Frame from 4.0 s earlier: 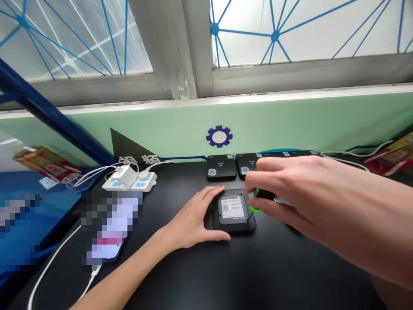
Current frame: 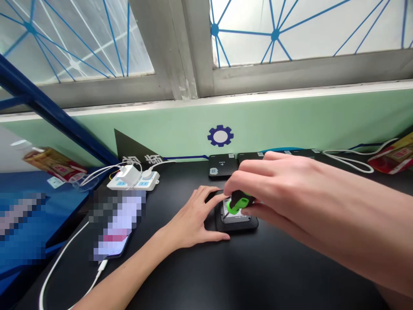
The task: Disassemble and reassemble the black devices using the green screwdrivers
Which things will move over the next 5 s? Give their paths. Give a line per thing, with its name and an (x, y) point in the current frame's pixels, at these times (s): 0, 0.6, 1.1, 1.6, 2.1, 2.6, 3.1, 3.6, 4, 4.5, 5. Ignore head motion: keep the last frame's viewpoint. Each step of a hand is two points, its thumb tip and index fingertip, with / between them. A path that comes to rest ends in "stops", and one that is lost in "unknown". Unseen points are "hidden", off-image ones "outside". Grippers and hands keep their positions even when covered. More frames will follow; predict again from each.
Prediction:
black set-top box: (236, 213) (236, 214) (235, 215) (236, 218) (234, 224) (236, 221) (237, 220) (236, 228) (237, 223) (234, 223) (237, 221)
lime green and black screwdriver: (237, 201) (234, 203) (217, 188) (219, 192) (216, 188) (220, 193) (218, 194) (221, 200) (219, 195) (218, 201) (221, 194)
left hand: (230, 239)/(230, 192) (231, 241)/(230, 195) (231, 242)/(229, 200) (232, 242)/(231, 196) (232, 242)/(232, 198) (232, 246)/(231, 201) (232, 247)/(232, 201) (231, 245)/(233, 197) (232, 246)/(233, 200) stops
right hand: (246, 200)/(249, 214) (240, 204)/(229, 208) (208, 197)/(225, 197) (205, 193)/(222, 197) (204, 193)/(218, 195) (211, 198)/(231, 202) (204, 200)/(229, 202) (206, 203)/(232, 209) (201, 200)/(231, 206) (212, 202)/(231, 208) (207, 197)/(233, 203)

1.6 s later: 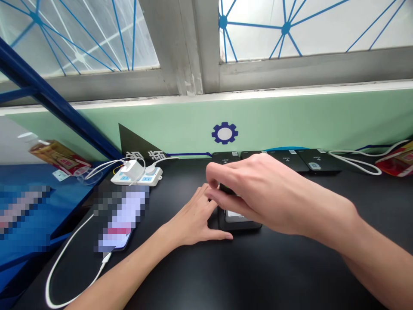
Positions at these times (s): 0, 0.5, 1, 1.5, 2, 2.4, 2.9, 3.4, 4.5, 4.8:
black set-top box: (239, 216) (237, 222) (240, 219) (241, 218) (239, 226) (240, 221) (237, 221) (241, 219) stops
lime green and black screwdriver: (225, 189) (222, 185) (227, 190) (224, 191) (227, 197) (225, 192) (224, 197) (227, 191) (223, 193) (223, 195)
right hand: (210, 190)/(227, 194) (210, 189)/(224, 192) (217, 195)/(237, 199) (210, 197)/(236, 199) (212, 200)/(238, 206) (207, 196)/(237, 203) (217, 199)/(238, 205) (213, 193)/(239, 200) (214, 198)/(234, 204) (214, 198)/(234, 203)

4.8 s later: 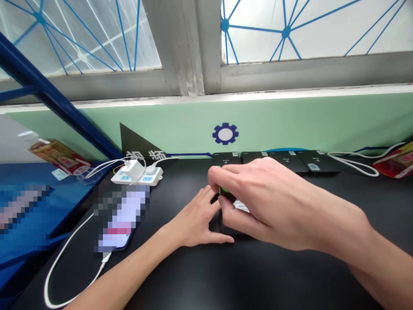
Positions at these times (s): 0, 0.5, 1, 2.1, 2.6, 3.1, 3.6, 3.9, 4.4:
lime green and black screwdriver: (225, 194) (229, 190) (227, 194) (231, 193) (230, 193) (235, 188) (233, 192) (239, 200) (312, 183)
left hand: (235, 243)/(235, 200) (236, 244)/(235, 200) (236, 243)/(234, 200) (235, 243)/(235, 199) (235, 243)/(235, 199) (235, 243)/(235, 197) (236, 243)/(237, 196) (235, 244)/(235, 201) (219, 239)/(235, 199)
right hand: (216, 197)/(235, 202) (216, 194)/(238, 197) (221, 199)/(234, 201) (231, 204)/(224, 202) (227, 203)/(224, 198) (219, 204)/(231, 199) (230, 204)/(228, 196) (240, 210)/(239, 209) (309, 189)/(303, 176)

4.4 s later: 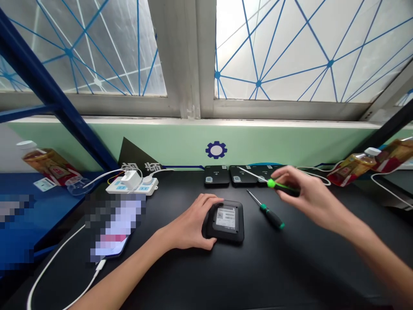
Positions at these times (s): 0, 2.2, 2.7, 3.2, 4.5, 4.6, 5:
black set-top box: (225, 220) (230, 215) (232, 213) (232, 200) (226, 212) stops
lime green and black screwdriver: (276, 185) (286, 214) stops
left hand: (212, 241)/(225, 204) (215, 230)/(226, 196) (211, 230)/(222, 233) (202, 192)/(202, 207) (219, 208)/(221, 200) stops

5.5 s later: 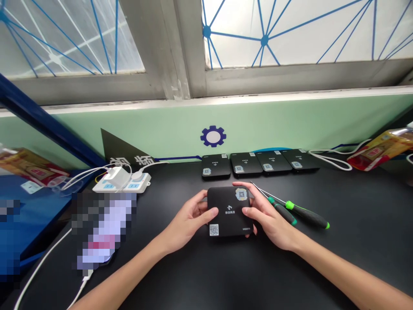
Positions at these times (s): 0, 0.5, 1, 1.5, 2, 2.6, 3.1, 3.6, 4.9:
black set-top box: (230, 211) (229, 210) (230, 210) (228, 211) (227, 209) (223, 214) (223, 212) (226, 202) (202, 196)
left hand: (218, 205)/(222, 196) (198, 187)/(192, 210) (203, 191)/(193, 217) (202, 192)/(198, 216) (212, 203)/(204, 199) (221, 227)/(217, 192) (191, 181)/(186, 205) (221, 233)/(210, 178) (214, 231)/(208, 175)
right hand: (241, 207)/(233, 185) (240, 206)/(233, 186) (241, 206)/(234, 186) (240, 206)/(234, 186) (241, 208)/(233, 183) (237, 208)/(229, 187) (238, 206)/(231, 190) (242, 199)/(236, 184) (238, 203)/(226, 200)

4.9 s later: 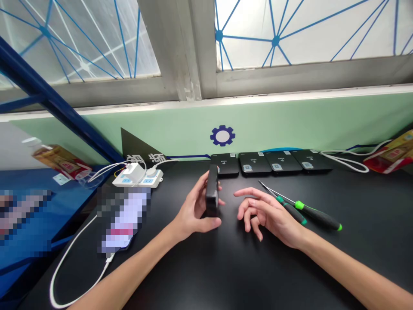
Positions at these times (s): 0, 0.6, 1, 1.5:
black set-top box: (212, 191) (230, 207) stops
left hand: (224, 224)/(218, 172) (233, 230)/(221, 174) (223, 202)/(222, 180) (223, 204)/(223, 180)
right hand: (247, 199)/(235, 196) (241, 211)/(231, 194) (243, 210)/(232, 190) (244, 209)/(235, 188)

